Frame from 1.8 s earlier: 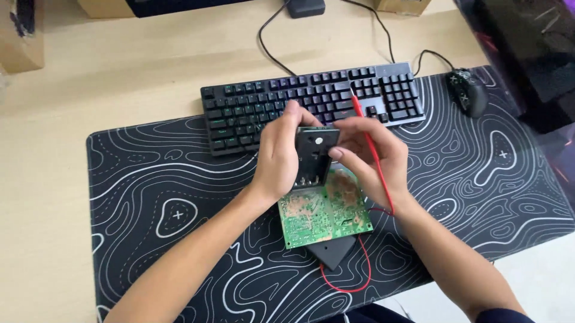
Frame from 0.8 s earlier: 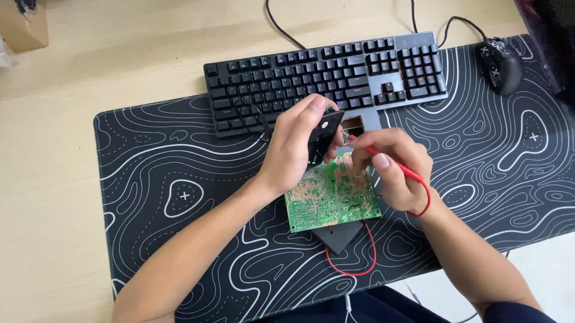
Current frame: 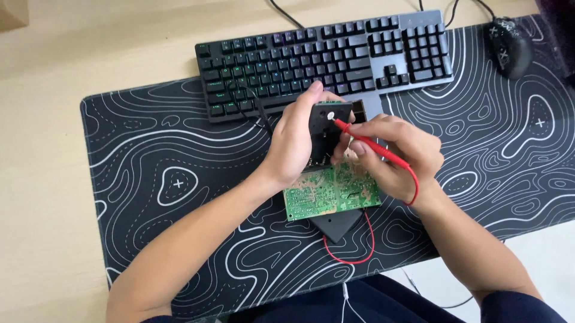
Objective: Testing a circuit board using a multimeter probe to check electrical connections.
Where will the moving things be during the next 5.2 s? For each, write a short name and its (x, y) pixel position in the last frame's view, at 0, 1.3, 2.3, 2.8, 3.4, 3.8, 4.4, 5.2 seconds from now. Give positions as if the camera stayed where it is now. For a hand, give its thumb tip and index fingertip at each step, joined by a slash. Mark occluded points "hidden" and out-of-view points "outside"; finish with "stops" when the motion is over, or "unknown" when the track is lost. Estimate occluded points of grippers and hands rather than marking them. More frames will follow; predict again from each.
black plastic battery housing: (327, 133) (338, 129) (325, 90) (342, 117) (337, 109) (368, 100) (361, 113) (360, 110)
red multimeter probe: (368, 144) (381, 145) (385, 134) (408, 102) (380, 93) (410, 81) (399, 88) (363, 162)
left hand: (315, 86)/(351, 121) (328, 95)/(358, 132) (310, 70)/(331, 50) (335, 153)/(329, 90) (328, 138)/(329, 96) (308, 123)/(298, 90) (268, 143)/(253, 145) (286, 149)/(267, 167)
right hand: (353, 141)/(353, 130) (363, 136)/(361, 130) (372, 128)/(367, 123) (398, 96)/(388, 95) (348, 135)/(356, 78) (385, 125)/(388, 77) (379, 138)/(375, 88) (355, 165)/(335, 159)

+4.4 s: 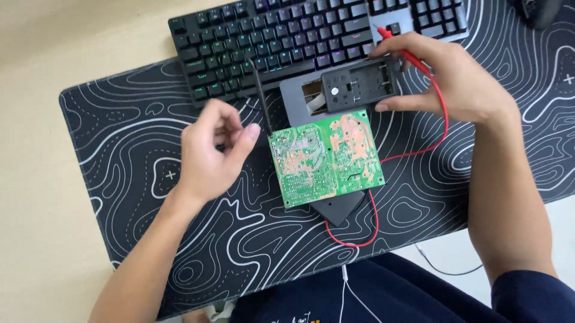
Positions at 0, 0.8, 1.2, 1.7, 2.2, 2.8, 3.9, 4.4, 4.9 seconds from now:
red multimeter probe: (402, 51) (362, 141) (353, 152) (361, 163) (358, 173) (366, 184) (360, 164) stops
black multimeter probe: (262, 97) (259, 99) (266, 101) (265, 101) (255, 107) (253, 106) (241, 125) (237, 118) (239, 160)
left hand: (257, 128)/(241, 131) (279, 132)/(260, 152) (281, 131)/(257, 155) (279, 131)/(266, 156) (280, 132)/(257, 159) (277, 132)/(263, 159) (274, 137)/(262, 163) (264, 128)/(260, 170) (269, 141)/(288, 130)
right hand: (381, 112)/(375, 53) (352, 146)/(332, 140) (343, 155)/(322, 150) (359, 170)/(327, 166) (346, 178)/(333, 165) (366, 191)/(336, 187) (364, 168)/(333, 166) (361, 169)/(332, 166) (357, 166)/(329, 162)

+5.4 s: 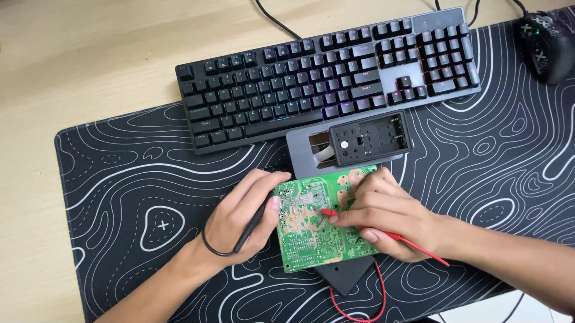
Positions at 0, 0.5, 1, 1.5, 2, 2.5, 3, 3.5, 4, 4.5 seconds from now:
red multimeter probe: (367, 225) (369, 232) (368, 230) (367, 230) (367, 231) (366, 231) (366, 232) (365, 249) (365, 260) (367, 259)
black multimeter probe: (252, 224) (260, 232) (269, 233) (261, 233) (229, 192) stops
left hand: (276, 198)/(288, 177) (277, 200)/(288, 179) (283, 201)/(291, 175) (282, 203)/(293, 176) (266, 183)/(268, 204) (267, 183)/(268, 204) (268, 185)/(264, 205) stops
right hand: (368, 235)/(333, 222) (368, 240)/(335, 225) (367, 238)/(336, 225) (366, 238)/(335, 224) (365, 236)/(335, 225) (365, 237)/(334, 225) (366, 241)/(334, 226) (365, 260)/(334, 240) (371, 277)/(337, 249) (373, 275)/(337, 253)

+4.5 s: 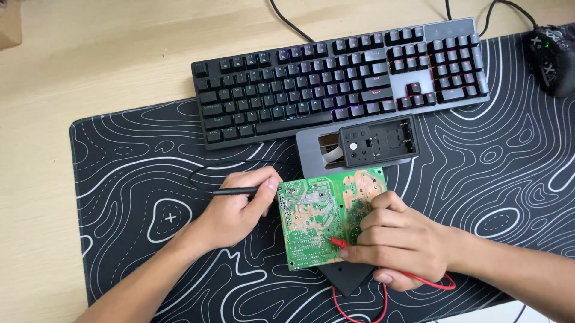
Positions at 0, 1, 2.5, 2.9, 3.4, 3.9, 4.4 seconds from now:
red multimeter probe: (373, 259) (430, 229) (426, 239) (422, 229) (423, 226) (418, 226) (418, 230)
black multimeter probe: (238, 190) (239, 181) (241, 193) (241, 192) (248, 198) stops
left hand: (274, 180)/(271, 202) (280, 174)/(274, 205) (276, 184)/(271, 215) (276, 183)/(271, 213) outside outside outside
right hand: (379, 275)/(343, 253) (403, 219)/(392, 236) (388, 236)/(395, 245) (390, 232)/(385, 237) (397, 236)/(385, 232) stops

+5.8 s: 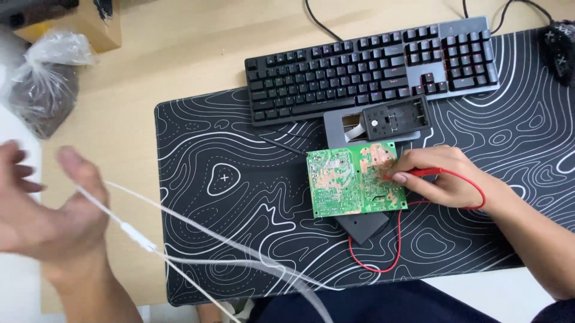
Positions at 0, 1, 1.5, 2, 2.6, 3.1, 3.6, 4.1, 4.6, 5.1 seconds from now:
red multimeter probe: (413, 173) (415, 175) (415, 171) (405, 183) (391, 185) (392, 186) (390, 184) (391, 185) (393, 178) (384, 170)
black multimeter probe: (283, 146) (283, 146) (283, 146) (283, 136) (283, 134) (294, 125) (292, 126) (291, 124) (292, 127) (292, 129)
white earphone cable: (139, 238) (357, 263) stops
left hand: (67, 147)/(27, 145) (200, 257)/(208, 200) (294, 160)/(281, 176) (306, 154)/(304, 164) (304, 145)/(310, 153) (306, 149)/(308, 160) (306, 150)/(309, 160) (306, 150)/(309, 160) (307, 151)/(309, 163) (309, 151)/(302, 167)
right hand: (396, 178)/(393, 181) (396, 182)/(392, 180) (395, 178)/(391, 178) (384, 195)/(376, 187) (376, 185)/(359, 182) (378, 189)/(362, 184) (377, 187)/(360, 184) (379, 188)/(363, 185) (378, 180)/(364, 176) (378, 177)/(367, 164)

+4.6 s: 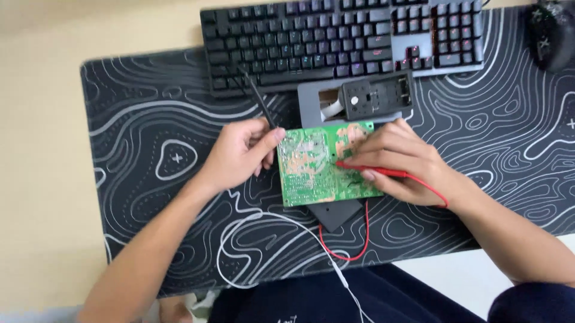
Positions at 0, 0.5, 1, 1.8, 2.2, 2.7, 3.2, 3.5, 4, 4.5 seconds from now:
red multimeter probe: (376, 170) (365, 160) (354, 156) (348, 155) (345, 148) (330, 120) (333, 112) (333, 112) (336, 134) (337, 131)
left hand: (279, 132)/(281, 146) (282, 133)/(273, 152) (281, 134)/(277, 150) (281, 133)/(276, 152) (283, 135)/(275, 151) (284, 139)/(275, 154) (284, 138)/(284, 149) (286, 142)/(268, 157) (285, 141)/(267, 156) (285, 140)/(278, 152)
right hand: (359, 172)/(343, 166) (358, 167)/(347, 151) (346, 162)/(336, 150) (337, 160)/(325, 149) (314, 151)/(321, 149) (317, 127)/(332, 146) (318, 118)/(325, 142) (319, 115)/(363, 153) (325, 140)/(324, 144) (325, 147)/(321, 144)

